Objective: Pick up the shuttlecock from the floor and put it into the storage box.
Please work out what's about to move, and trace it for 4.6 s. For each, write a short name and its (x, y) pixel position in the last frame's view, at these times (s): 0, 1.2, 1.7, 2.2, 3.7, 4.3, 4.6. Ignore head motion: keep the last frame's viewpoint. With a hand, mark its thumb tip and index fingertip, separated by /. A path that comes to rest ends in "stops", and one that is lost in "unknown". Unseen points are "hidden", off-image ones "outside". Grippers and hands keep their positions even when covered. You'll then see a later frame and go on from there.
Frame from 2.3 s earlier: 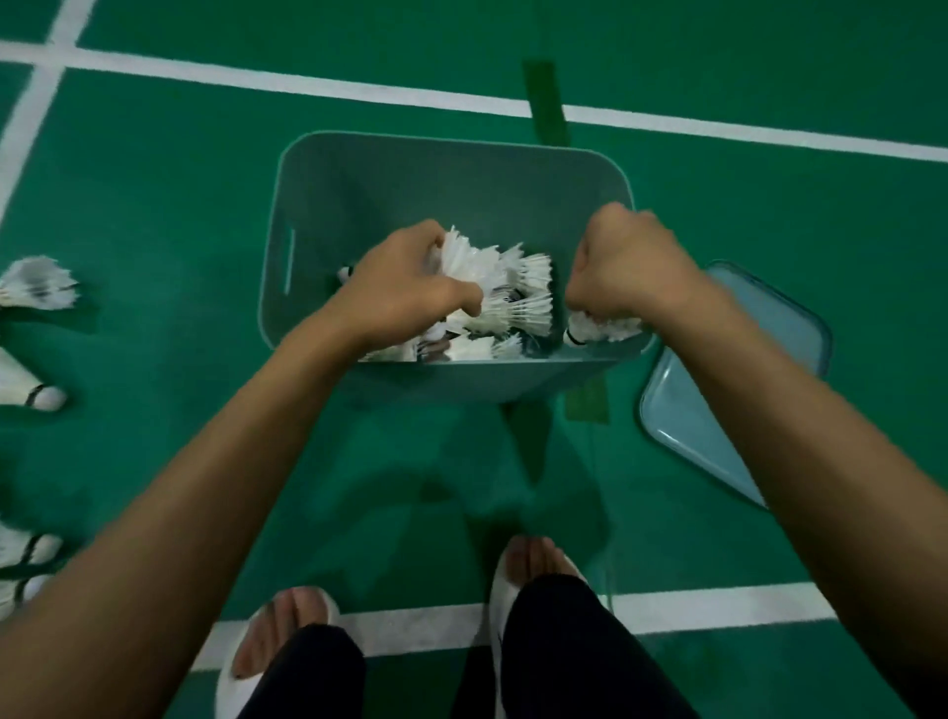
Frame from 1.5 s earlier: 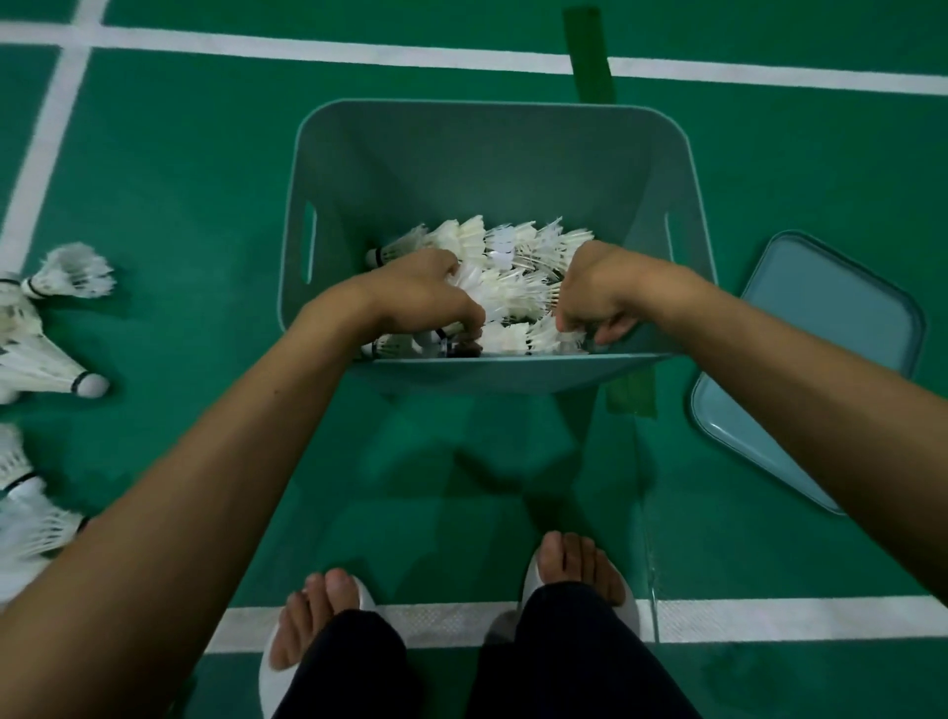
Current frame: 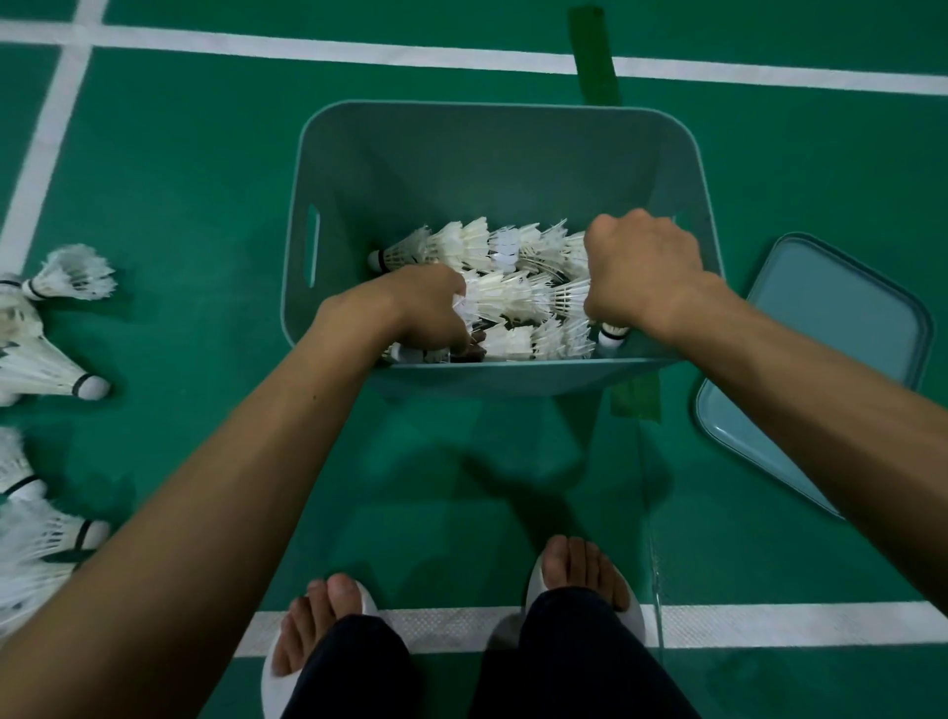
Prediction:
white feather shuttlecock: (612, 329) (582, 274) (608, 336) (590, 339) stops
white feather shuttlecock: (464, 310) (473, 308) (471, 309) (472, 313) (472, 245) (396, 213) (394, 226)
left hand: (465, 343)/(460, 303) (472, 351)/(483, 282) (473, 350)/(482, 283) (474, 351)/(484, 285) (461, 288)/(469, 163) (419, 333)/(402, 273) (401, 303)/(398, 225)
right hand: (614, 280)/(609, 246) (614, 252)/(608, 240) (603, 288)/(595, 273) (604, 348)/(606, 335) (474, 267)/(471, 263) (410, 226)/(418, 227) (422, 238)/(404, 234)

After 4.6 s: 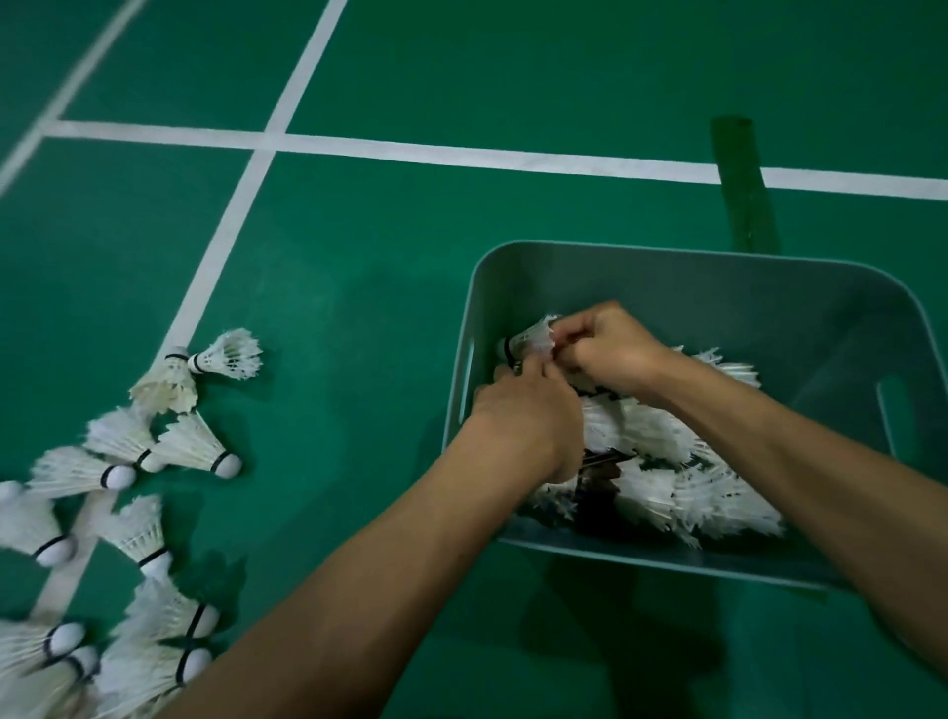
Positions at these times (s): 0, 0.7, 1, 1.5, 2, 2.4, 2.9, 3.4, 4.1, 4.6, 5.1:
white feather shuttlecock: (170, 612) (170, 612) (170, 612) (196, 626) (224, 640) (259, 614) (283, 502) (682, 374) (674, 353) (576, 352) (560, 364)
bunch of cream and white shuttlecocks: hidden outside outside outside (171, 698) (161, 689) (144, 530) (638, 361) (632, 419) (597, 454) (596, 457)
left hand: (539, 435)/(540, 347) (459, 489)/(507, 439) (255, 615)/(254, 581) outside outside/(158, 668) (211, 696)/(153, 695) (258, 569)/(226, 486) (688, 425)/(648, 374) (638, 494)/(616, 450) (595, 513)/(567, 464) (588, 507)/(562, 458)
right hand: (558, 356)/(544, 356) (564, 413)/(507, 410) (258, 590)/(257, 556) (187, 656)/(76, 644) (201, 651)/(214, 626) (249, 616)/(259, 613) (215, 560)/(243, 544) (666, 423)/(669, 343) (682, 360)/(709, 314) (577, 349)/(589, 312) (581, 335)/(582, 362)

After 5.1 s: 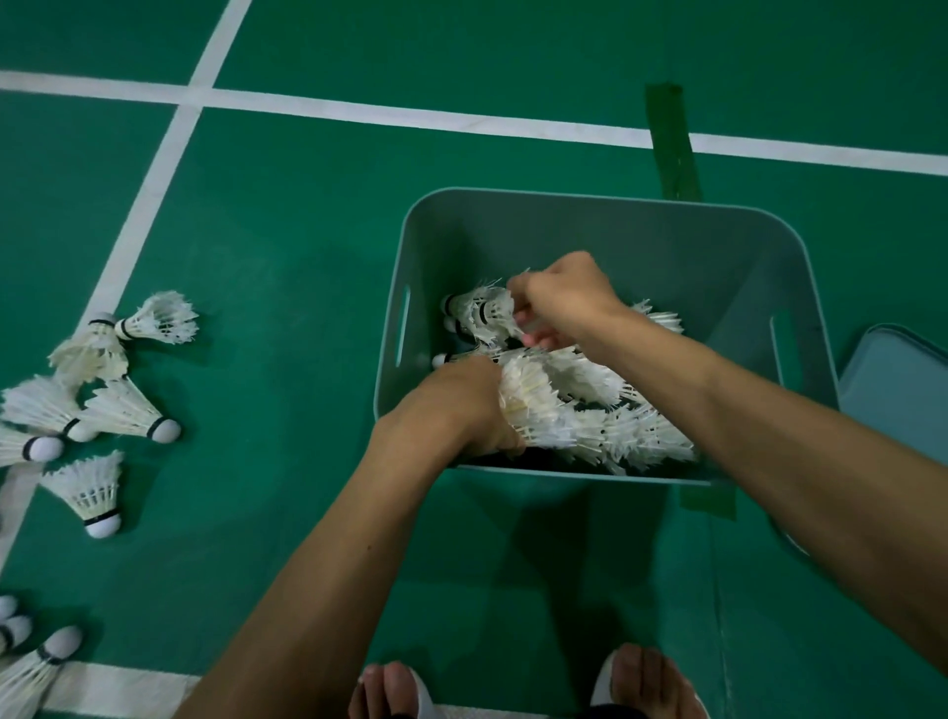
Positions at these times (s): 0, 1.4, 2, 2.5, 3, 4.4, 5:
bunch of cream and white shuttlecocks: (532, 400) (532, 394) (527, 330) (536, 351) (536, 377) (538, 303) (540, 304)
left hand: (524, 446)/(502, 405) (529, 447)/(511, 409) (553, 391)/(540, 362) (543, 415)/(540, 390) (539, 437)/(533, 408) (497, 351)/(458, 293) (496, 338)/(502, 289)
right hand: (516, 286)/(518, 313) (481, 276)/(506, 295) (573, 329)/(583, 338) (617, 297)/(641, 286) (518, 285)/(538, 279) (577, 296)/(588, 301) (579, 302)/(589, 296)

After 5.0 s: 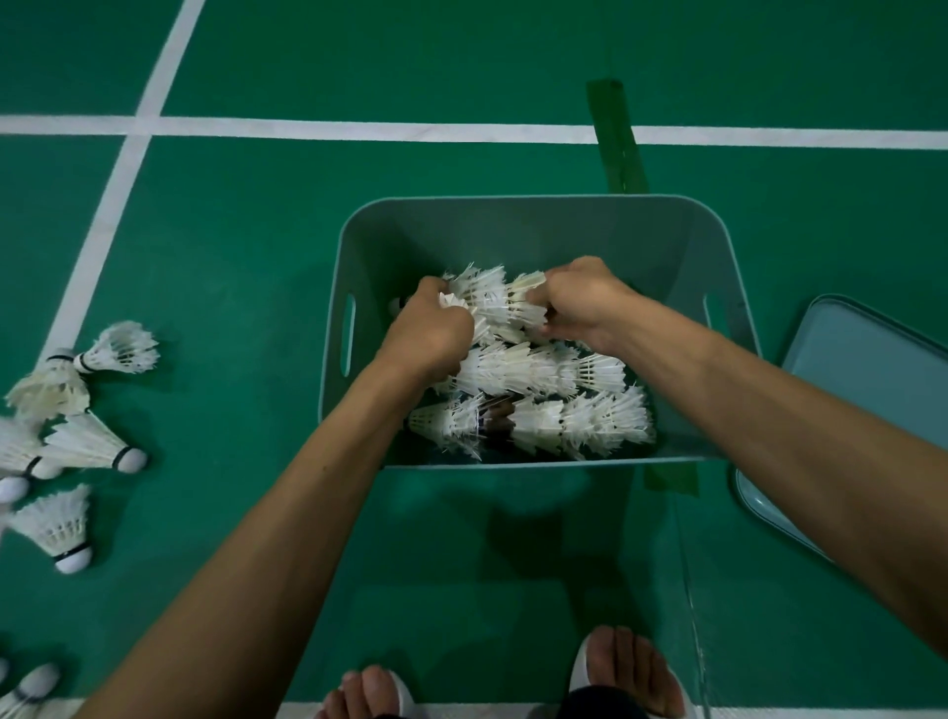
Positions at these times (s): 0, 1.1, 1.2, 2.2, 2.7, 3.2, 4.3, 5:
bunch of cream and white shuttlecocks: (492, 302) (492, 309) (519, 312) (527, 293) (511, 312) stops
ivory feather shuttlecock: (95, 445) (95, 445) (95, 445) (95, 445) (95, 445) (95, 445) (138, 404) (322, 218)
frayed cream shuttlecock: (49, 388) (49, 388) (49, 388) (49, 388) (49, 388) (49, 388) (49, 376) (226, 246)
left hand: (446, 339)/(452, 290) (479, 348)/(457, 290) (515, 355)/(499, 285) (463, 365)/(457, 286) (370, 384)/(361, 342) (181, 515)/(128, 510) (85, 379)/(38, 375) (240, 179)/(259, 262)
right hand: (528, 297)/(536, 290) (547, 304)/(565, 305) (527, 324)/(545, 312) (566, 289)/(572, 296) (461, 321)/(461, 330) (166, 476)/(191, 460) (133, 399)/(151, 411) (369, 195)/(372, 232)

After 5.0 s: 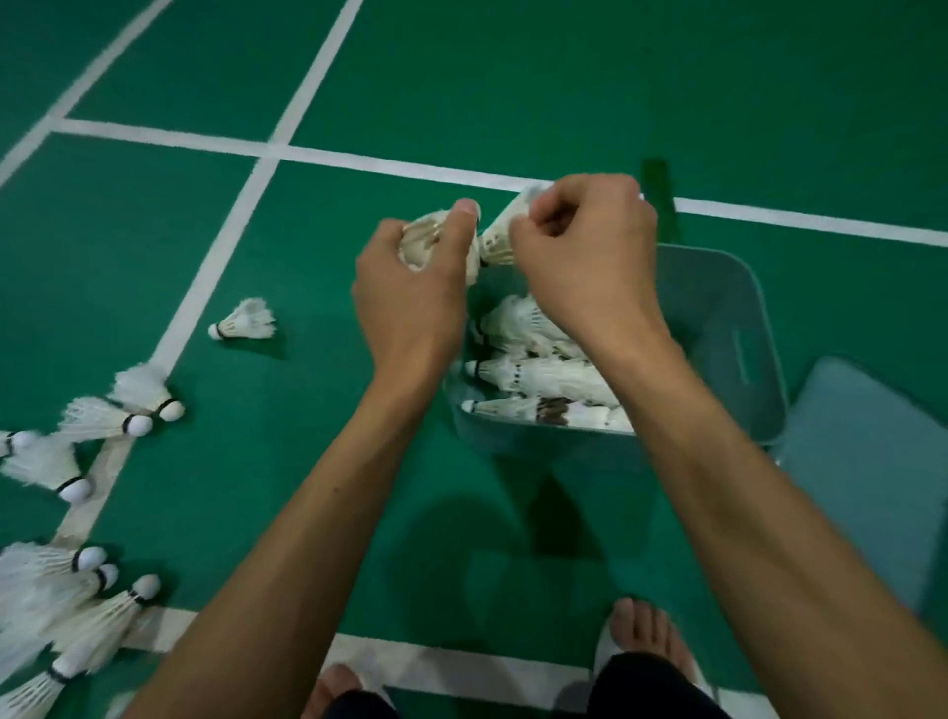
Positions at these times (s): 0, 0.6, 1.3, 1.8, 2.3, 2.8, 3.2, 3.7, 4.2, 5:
bunch of cream and white shuttlecocks: (539, 322) (539, 322) (539, 322) (539, 322) (539, 322) (539, 322) (539, 322) (587, 320) stops
ivory feather shuttlecock: (508, 230) (661, 324) (651, 330) (640, 342) (640, 342) (640, 342) (640, 342) (636, 319) (631, 322) (628, 321)
frayed cream shuttlecock: (432, 242) (567, 314) (567, 301) (588, 296) (616, 293) (695, 307) (657, 336) (649, 323) (651, 325) (658, 324)
white feather shuttlecock: hidden (549, 353) (538, 341) (548, 347) (605, 363) (551, 370) (515, 375) (542, 349) (526, 355) (552, 361)
left hand: (463, 200)/(447, 255) (574, 294)/(553, 317) (572, 298)/(556, 313) (590, 290)/(570, 310) (637, 315)/(615, 323) (527, 335)/(508, 293) (533, 354)/(522, 313) (547, 324)/(529, 289) (540, 321)/(521, 293) (585, 266)/(600, 326)
right hand: (535, 220)/(530, 244) (680, 323)/(671, 326) (676, 324)/(662, 337) (675, 304)/(668, 310) (647, 297)/(642, 310) (715, 302)/(715, 315) (683, 330)/(671, 330) (668, 323)/(663, 314) (669, 307)/(672, 310) (557, 340)/(557, 333)

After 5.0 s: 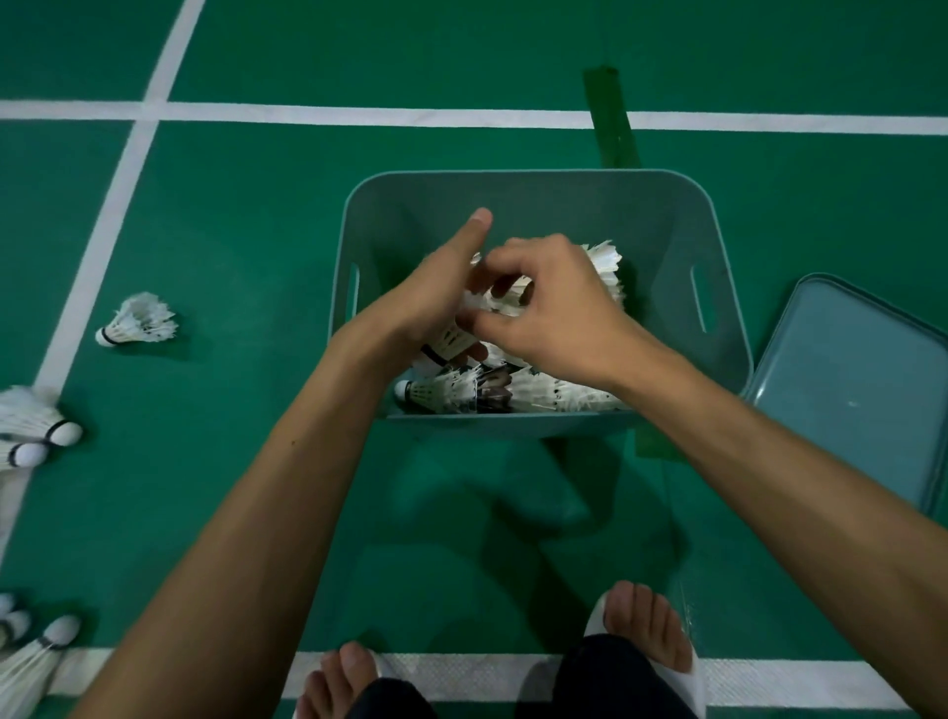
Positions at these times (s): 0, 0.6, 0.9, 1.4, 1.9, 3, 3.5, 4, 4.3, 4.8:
white feather shuttlecock: (452, 338) (459, 326) (462, 330) (467, 338) (375, 365) hidden hidden hidden hidden hidden
ragged white shuttlecock: (138, 322) (138, 322) (138, 322) (138, 322) (138, 322) (138, 322) (145, 326) (258, 196) (506, 282) (446, 315)
white feather shuttlecock: (36, 417) (36, 417) (36, 417) (36, 417) (36, 417) (36, 417) (59, 387) (158, 275) (410, 263) (394, 245)
white feather shuttlecock: (15, 454) (15, 454) (15, 454) (15, 454) (15, 454) (15, 454) (1, 383) (93, 205) (366, 199) (361, 195)
left hand: (488, 210)/(523, 283) (431, 316)/(446, 312) (420, 344)/(441, 340) (418, 333)/(426, 334) (266, 341)/(285, 307) (93, 401)/(9, 401) (95, 372)/(72, 403) (224, 296)/(204, 256) (448, 295)/(434, 253) (432, 268)/(421, 229)
right hand: (462, 309)/(463, 300) (463, 331)/(451, 338) (455, 326)/(444, 332) (528, 311)/(514, 323) (337, 313)/(341, 327) (131, 391)/(106, 331) (106, 374)/(113, 342) (227, 204)/(204, 182) (535, 291)/(526, 291) (462, 296)/(453, 316)

